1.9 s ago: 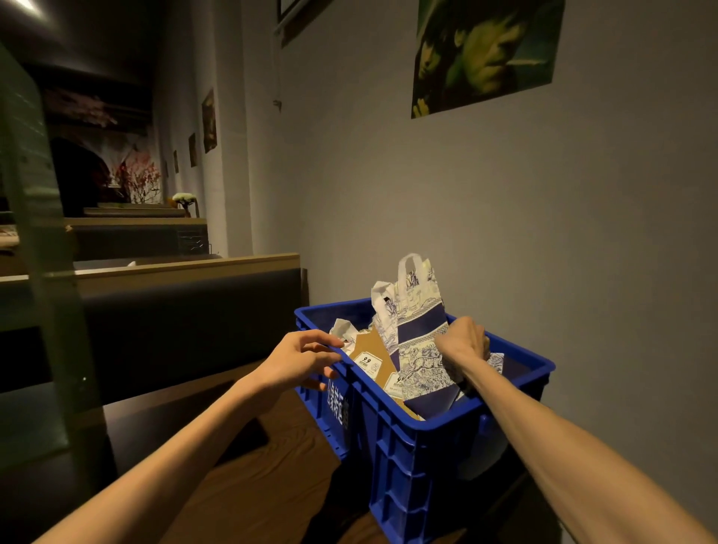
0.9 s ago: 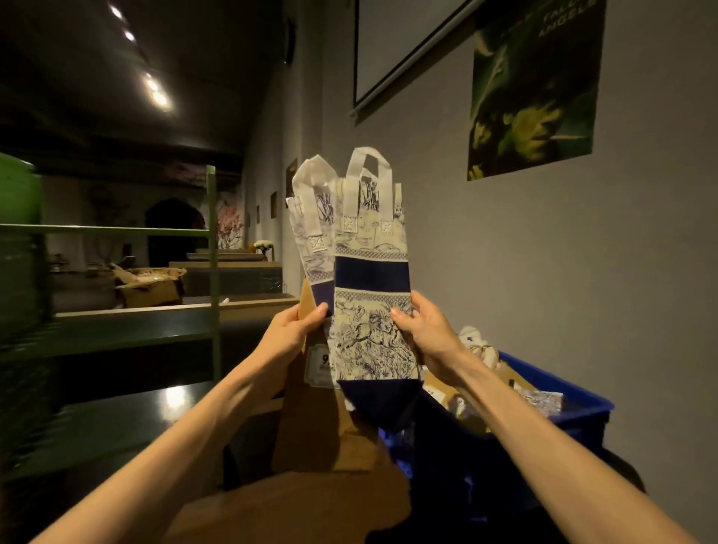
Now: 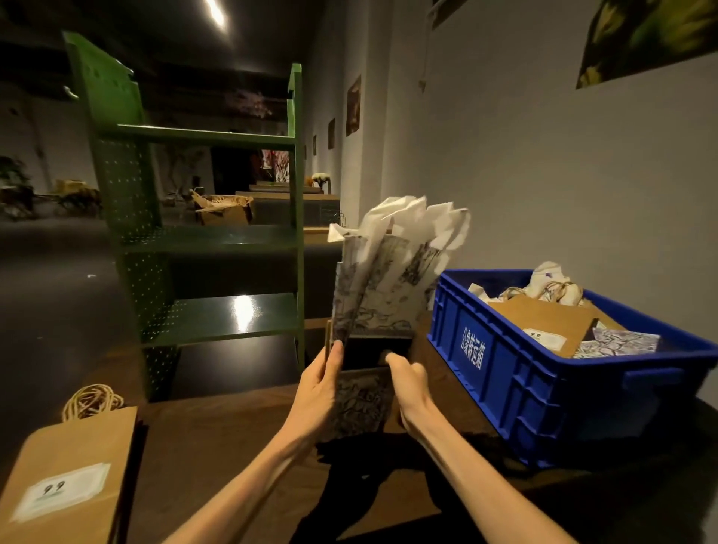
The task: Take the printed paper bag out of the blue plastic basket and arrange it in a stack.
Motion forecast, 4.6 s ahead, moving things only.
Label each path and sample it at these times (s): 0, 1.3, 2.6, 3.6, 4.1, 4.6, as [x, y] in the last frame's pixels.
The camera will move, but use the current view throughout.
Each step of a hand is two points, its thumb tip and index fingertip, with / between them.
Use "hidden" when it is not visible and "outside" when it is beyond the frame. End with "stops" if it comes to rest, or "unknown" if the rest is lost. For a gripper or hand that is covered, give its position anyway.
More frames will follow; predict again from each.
bundle of white and navy printed bags: [372, 325] [363, 334] [419, 418] [413, 398] stops
brown paper bag with label: [329, 337] [317, 325] [340, 365] [81, 442] [57, 508] [49, 512]
left hand: [343, 346]/[363, 343] [320, 333]/[338, 333] [319, 307]/[330, 316] [7, 467]/[14, 467] [18, 531]/outside [31, 464]/[17, 439]
right hand: [383, 357]/[380, 362] [386, 364]/[404, 345] [429, 397]/[429, 384] [115, 425]/[133, 408] [82, 497]/[114, 464] [101, 440]/[141, 449]

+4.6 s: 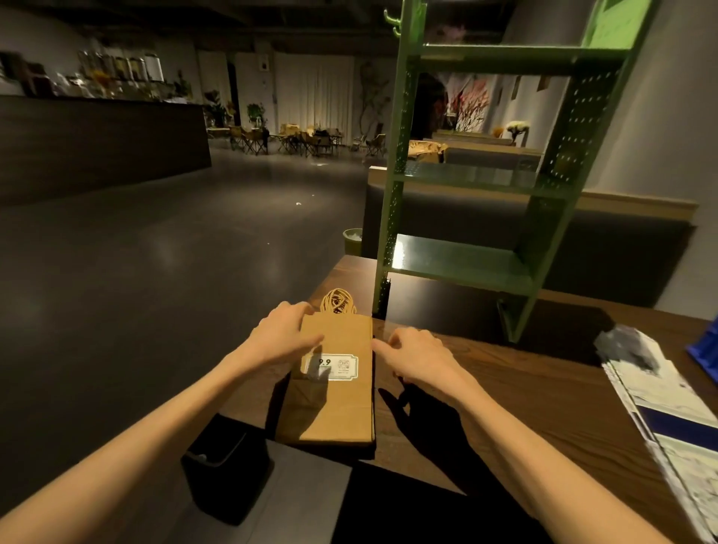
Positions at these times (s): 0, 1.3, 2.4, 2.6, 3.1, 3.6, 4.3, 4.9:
brown paper bag with label: outside outside outside outside outside outside outside [668, 335]
bundle of white and navy printed bags: hidden outside outside outside outside outside outside [628, 278]
left hand: [325, 337]/[313, 315] outside outside outside outside outside [688, 241]/[684, 228] [624, 297]/[623, 290]
right hand: [368, 338]/[388, 355] outside outside outside outside outside outside [700, 313]/[695, 300]

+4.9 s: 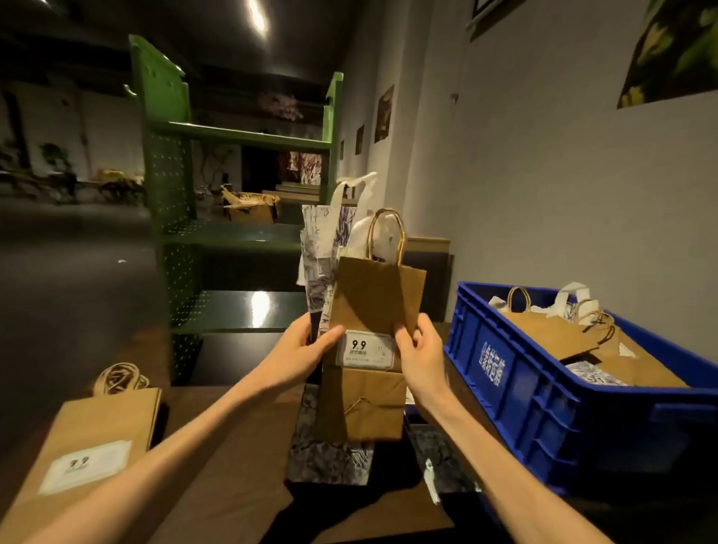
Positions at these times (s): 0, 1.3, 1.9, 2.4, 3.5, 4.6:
brown paper bag with label: [370, 350] [324, 375] [343, 383] [281, 374] [129, 458] [103, 446]
bundle of white and navy printed bags: [321, 314] [305, 293] [300, 314] [196, 339] outside [327, 346]
left hand: [341, 326]/[346, 319] [310, 384]/[303, 341] [305, 338]/[323, 339] [198, 350]/[223, 357] outside [288, 398]/[291, 380]
right hand: [396, 327]/[393, 318] [342, 361]/[346, 346] [360, 349]/[357, 338] [301, 343]/[295, 333] [90, 454]/[132, 414] [340, 393]/[338, 385]

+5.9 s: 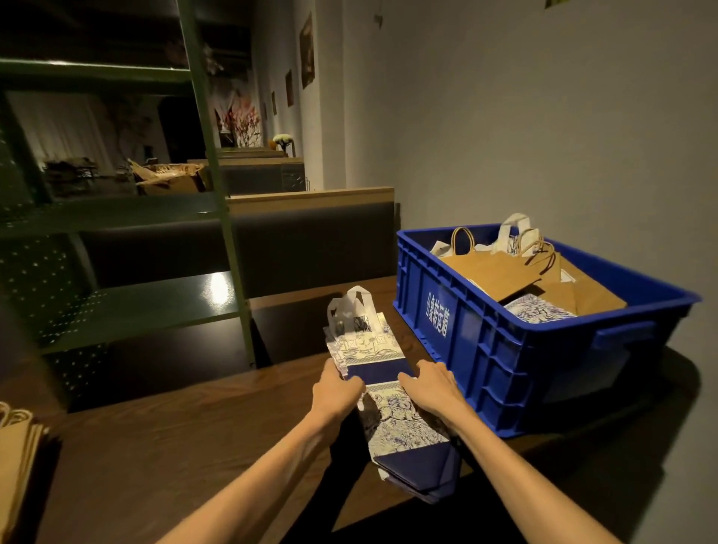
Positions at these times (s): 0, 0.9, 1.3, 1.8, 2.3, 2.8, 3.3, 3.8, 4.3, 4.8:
bundle of white and navy printed bags: [384, 387] [389, 391] [390, 394] [380, 370] stops
pair of brown paper bags with labels: [494, 273] [494, 273] [494, 273] [494, 273] [494, 273] [491, 265] [495, 288] [492, 255] [517, 172] [472, 164]
bundle of white and navy printed bags: hidden hidden hidden hidden hidden hidden hidden [444, 233] [462, 166] [381, 145]
left hand: [362, 387]/[353, 369] [358, 365]/[344, 350] [391, 383]/[365, 368] [384, 312]/[375, 292] [452, 244]/[458, 234] [456, 266]/[466, 258] [458, 265]/[466, 260] [457, 264]/[462, 258] [439, 250]/[447, 243] [428, 163]/[434, 185]
right hand: [402, 375]/[416, 387] [383, 353]/[397, 330] [396, 370]/[419, 382] [389, 307]/[401, 306] [498, 259]/[505, 264] [472, 292]/[478, 302] [519, 301]/[521, 297] [506, 260]/[518, 254] [546, 189]/[551, 186] [494, 188]/[488, 183]

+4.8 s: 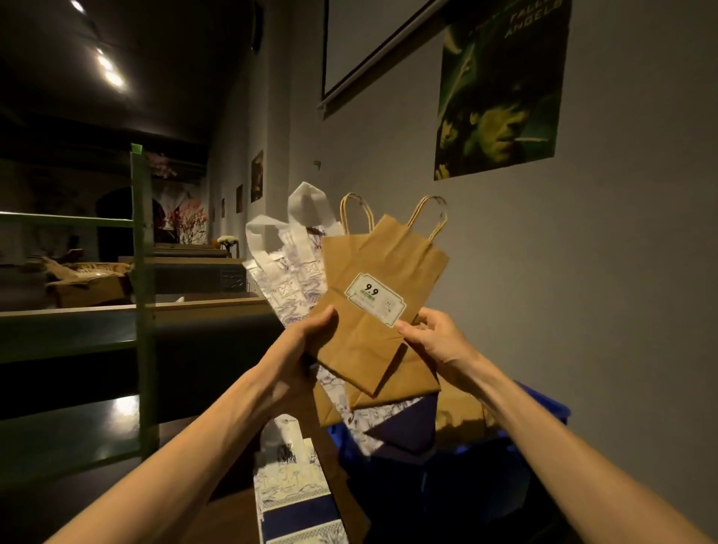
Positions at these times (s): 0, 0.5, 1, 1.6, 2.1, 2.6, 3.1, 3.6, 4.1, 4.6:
pair of brown paper bags with labels: [375, 308] [294, 413] [203, 513] outside outside outside outside outside outside outside
bundle of white and navy printed bags: [301, 289] [194, 383] [90, 437] outside outside [28, 457] outside outside hidden hidden
left hand: [337, 310]/[346, 322] [249, 420]/[256, 426] [141, 476]/[142, 475] [2, 523]/[36, 529] outside outside outside unknown
right hand: [395, 326]/[391, 320] [320, 408]/[319, 404] [243, 471]/[234, 455] [129, 506]/[190, 447] [147, 501]/[173, 446] outside/[189, 496] [91, 538]/[84, 528] outside outside outside

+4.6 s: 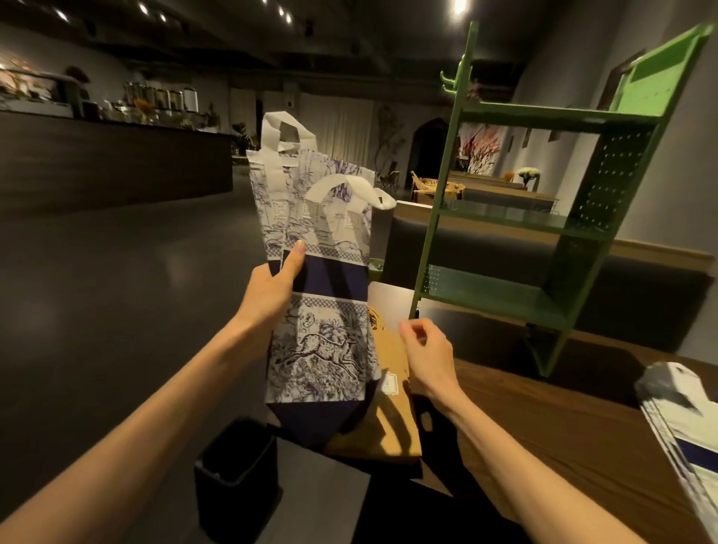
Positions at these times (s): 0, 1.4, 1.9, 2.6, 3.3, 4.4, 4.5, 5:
bundle of white and navy printed bags: [321, 286] [651, 365] [666, 370] [642, 347] outside outside stops
brown paper bag with label: hidden [590, 364] [558, 460] [558, 460] [558, 460] [558, 460] [558, 460] [549, 460]
left hand: [304, 242]/[319, 271] [553, 324]/[569, 337] [551, 387]/[534, 359] [654, 376]/[646, 357] outside [626, 418]/[608, 389] [584, 412]/[570, 387] [516, 416]/[509, 410]
right hand: [401, 320]/[401, 331] [715, 354]/outside outside [675, 402]/[703, 379] outside [659, 411]/[659, 394] [617, 420]/[617, 402] [549, 450]/[560, 428]

